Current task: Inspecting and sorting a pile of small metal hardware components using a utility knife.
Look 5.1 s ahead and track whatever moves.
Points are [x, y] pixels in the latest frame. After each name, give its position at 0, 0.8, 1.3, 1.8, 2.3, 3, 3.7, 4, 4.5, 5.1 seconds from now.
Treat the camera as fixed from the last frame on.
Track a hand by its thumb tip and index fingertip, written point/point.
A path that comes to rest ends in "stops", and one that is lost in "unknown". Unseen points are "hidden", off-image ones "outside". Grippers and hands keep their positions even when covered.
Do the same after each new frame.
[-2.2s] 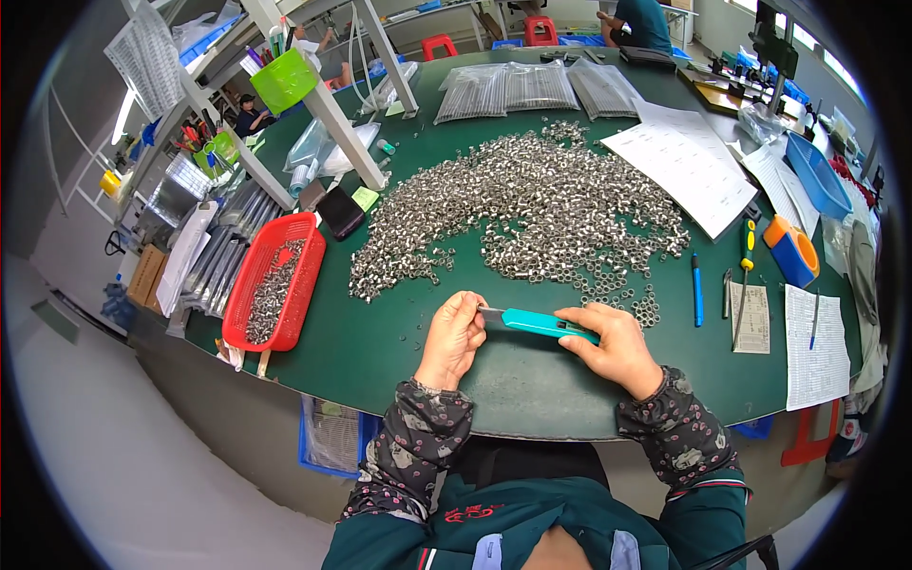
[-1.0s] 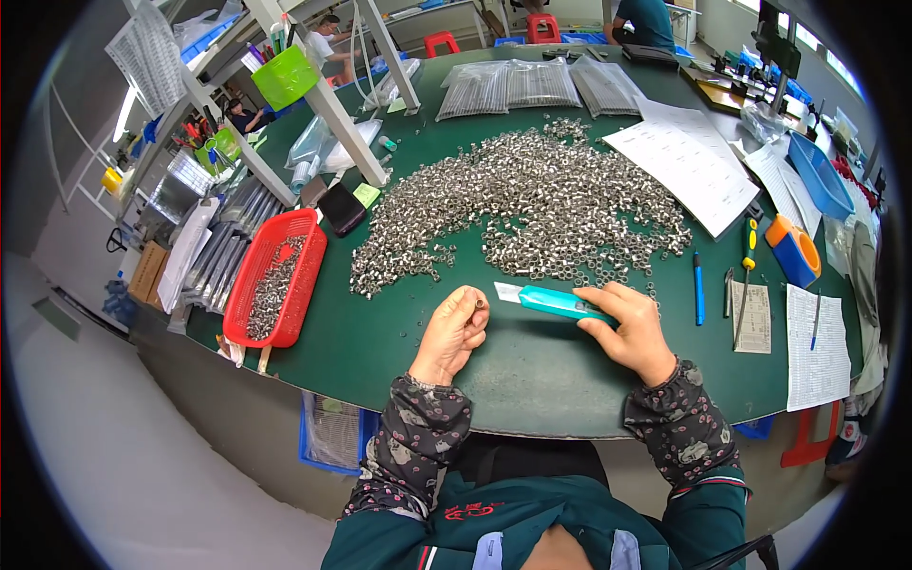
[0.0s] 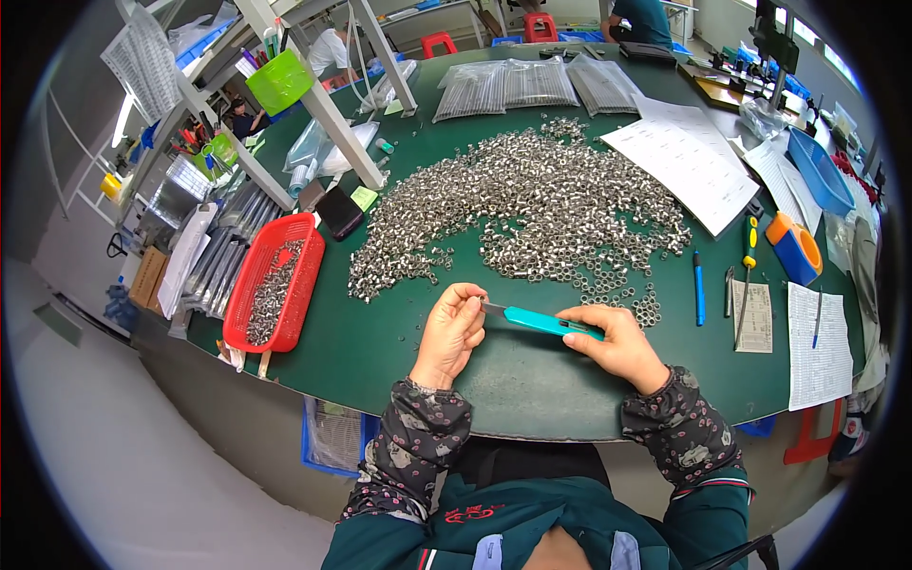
teal utility knife: [543, 323] [542, 318] [562, 298] [545, 319] [548, 308] [544, 321] stops
small metal ring: [483, 299] [480, 304] [478, 295] [481, 299] [478, 304] [485, 304] [484, 308] [484, 309] [483, 312] [480, 318]
left hand: [474, 300]/[479, 293] [469, 297]/[480, 301] [470, 293]/[478, 289] [471, 297]/[479, 294] [466, 294]/[480, 303] [475, 299]/[483, 298] [475, 299]/[482, 305] [475, 297]/[483, 307] [475, 296]/[480, 311] [473, 295]/[478, 316]
right hand: [567, 342]/[564, 320] [572, 339]/[571, 306] [588, 323]/[590, 292] [572, 337]/[571, 312] [573, 335]/[573, 305] [570, 341]/[567, 317] stops

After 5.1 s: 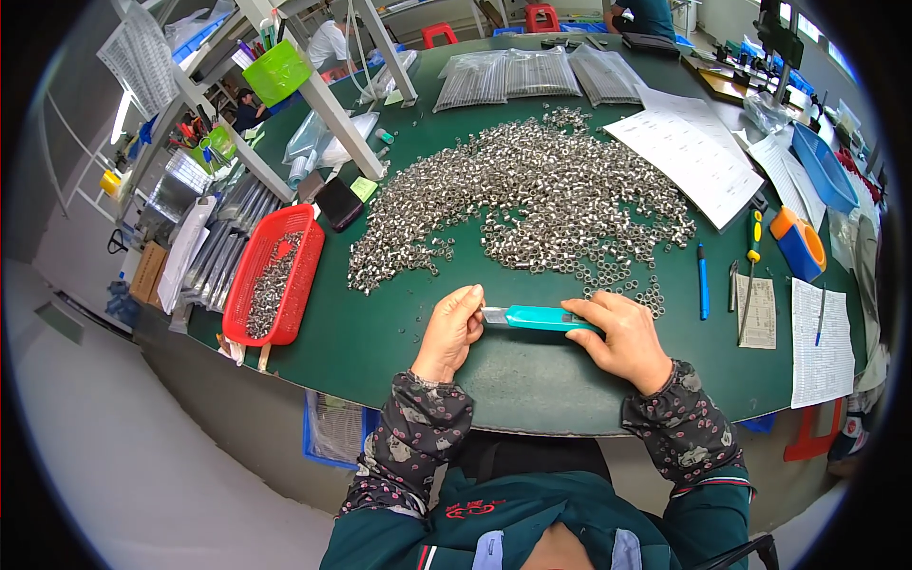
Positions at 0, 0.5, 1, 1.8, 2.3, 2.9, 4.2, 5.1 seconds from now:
teal utility knife: [544, 318] [548, 318] [553, 319] [557, 302] [545, 311] [547, 309] [581, 296] [545, 314]
small metal ring: [480, 309] [484, 318] [492, 330] [485, 290] [483, 293] [484, 301] [473, 288] [483, 297]
left hand: [474, 287]/[478, 307] [484, 295]/[479, 318] [500, 309]/[488, 329] [474, 290]/[480, 286] [476, 292]/[479, 284] [473, 298]/[482, 294] [464, 287]/[471, 284] [470, 286]/[485, 293]
right hand: [574, 336]/[571, 308] [581, 333]/[577, 304] [593, 326]/[584, 295] [588, 321]/[587, 292] [574, 329]/[569, 309] [580, 326]/[576, 299] [605, 315]/[604, 288] [574, 332]/[570, 313]

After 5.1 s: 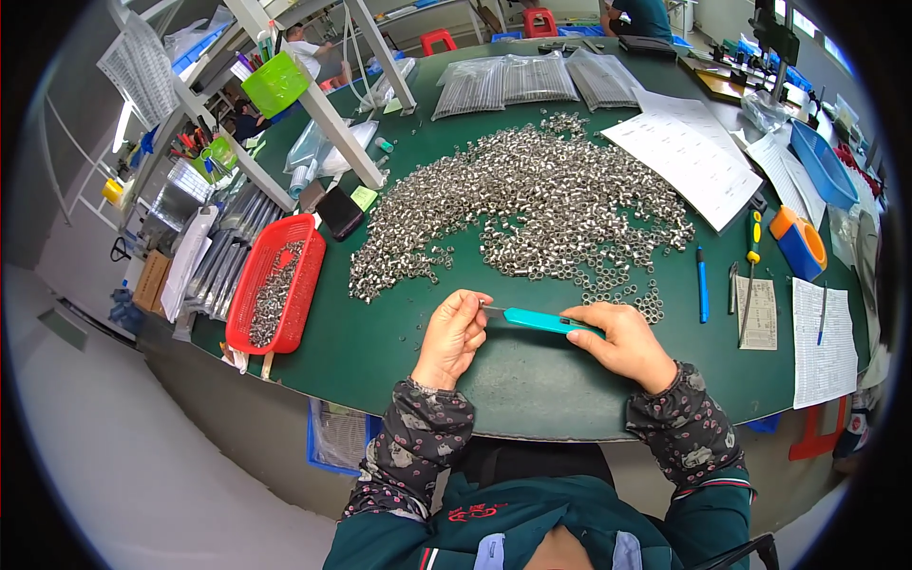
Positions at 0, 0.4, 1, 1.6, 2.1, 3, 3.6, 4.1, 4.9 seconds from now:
teal utility knife: [543, 321] [550, 305] [541, 317] [541, 315] [540, 314] [562, 287] [579, 251] [567, 269] [553, 298]
small metal ring: hidden hidden hidden hidden hidden hidden hidden [515, 287] [490, 279]
left hand: [469, 294]/[484, 300] [461, 292]/[476, 301] [465, 293]/[479, 290] [459, 290]/[475, 288] [470, 294]/[477, 286] [471, 294]/[481, 296] [593, 337]/[578, 327] [507, 287]/[509, 281] [480, 276]/[490, 271]
right hand: [572, 337]/[569, 319] [582, 327]/[582, 298] [571, 331]/[565, 319] unknown

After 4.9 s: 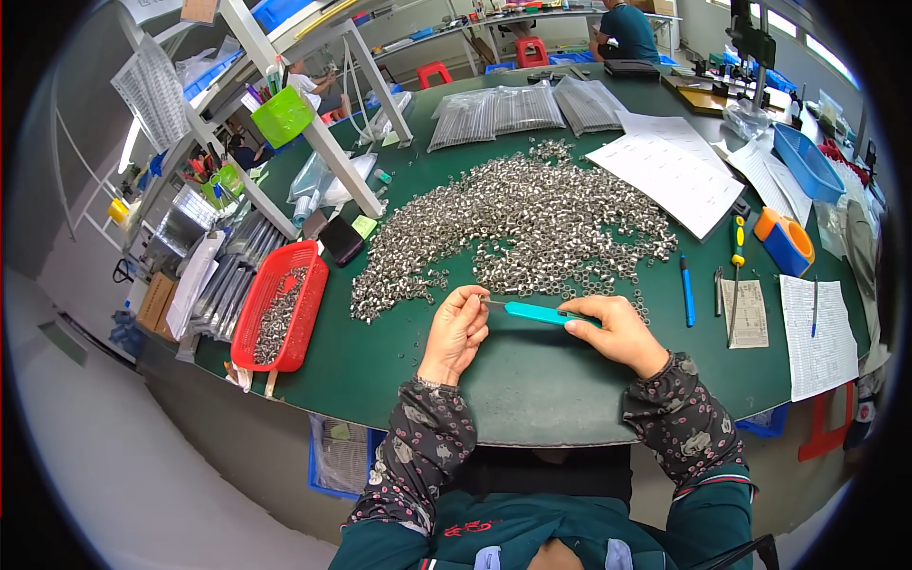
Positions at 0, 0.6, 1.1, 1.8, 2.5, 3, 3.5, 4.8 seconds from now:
teal utility knife: [543, 313] [545, 314] [544, 312] [545, 318] [554, 318] [551, 315] [548, 320] [569, 325]
small metal ring: [483, 298] [483, 305] [483, 306] [485, 318] [499, 333] [487, 303] stops
left hand: [474, 296]/[483, 291] [473, 296]/[483, 298] [474, 296]/[485, 302] [476, 299]/[482, 315] [498, 322]/[498, 335] [479, 304]/[482, 297] [483, 309]/[485, 300] [473, 303]/[483, 298]
right hand: [571, 329]/[566, 312] [572, 329]/[569, 307] [572, 328]/[571, 305] [577, 330]/[572, 307] [596, 317]/[578, 295] [579, 329]/[574, 307] [575, 332]/[570, 316] [601, 327]/[597, 302]

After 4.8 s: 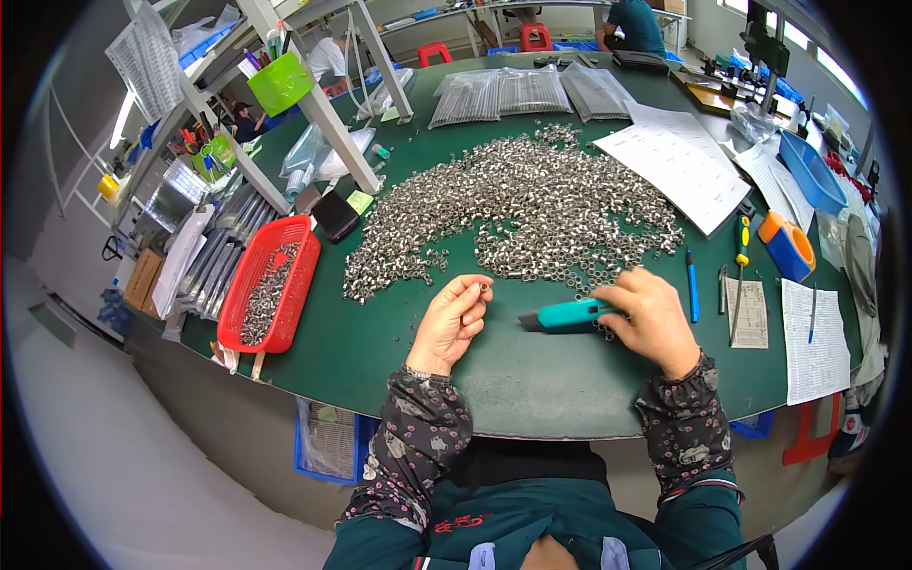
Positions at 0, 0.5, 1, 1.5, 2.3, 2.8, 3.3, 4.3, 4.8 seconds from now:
teal utility knife: [574, 313] [555, 305] [551, 313] [551, 304] [545, 308] [543, 309] [549, 301] stops
right hand: [607, 317]/[605, 291] [581, 324]/[582, 307] [578, 326]/[577, 317] [577, 321]/[584, 304] [572, 328]/[580, 310] [569, 333]/[578, 311] [574, 323]/[584, 303] [575, 329]/[581, 310] [577, 324]/[584, 303]

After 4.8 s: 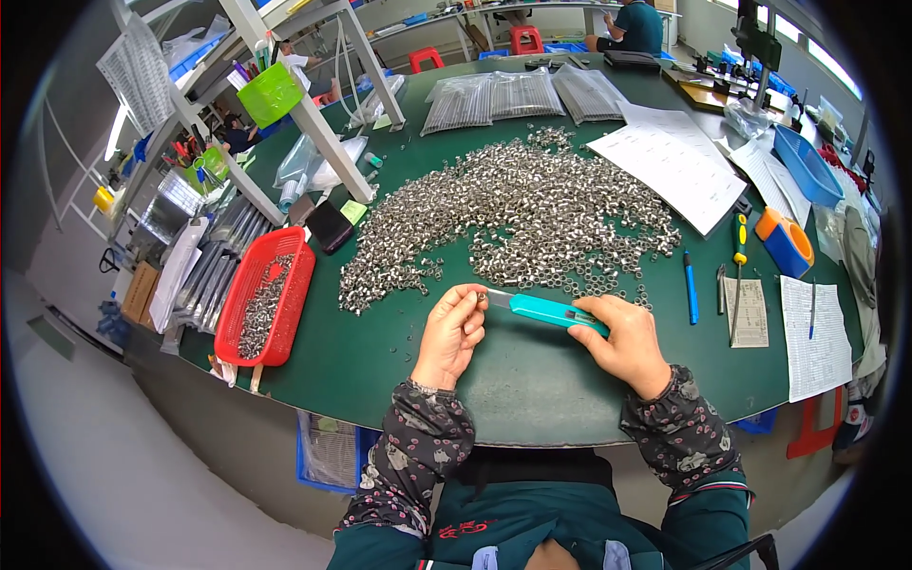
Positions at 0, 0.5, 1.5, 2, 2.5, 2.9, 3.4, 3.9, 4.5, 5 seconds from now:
teal utility knife: [549, 312] [564, 289] [562, 287] [580, 264] [578, 265] [576, 267] [557, 302] stops
small metal ring: hidden hidden hidden hidden hidden [574, 308] [490, 284] [492, 292] stops
left hand: [472, 295]/[481, 290] [471, 291]/[482, 292] [476, 297]/[485, 290] [551, 348]/[543, 343] [567, 323]/[558, 320] [572, 313]/[561, 308] [478, 284]/[488, 282] [484, 284]/[493, 285] [484, 283]/[492, 290] [484, 282]/[490, 295]
right hand: [575, 330]/[581, 308] [587, 313]/[597, 291] [586, 310]/[594, 288] [602, 286]/[612, 269] unknown

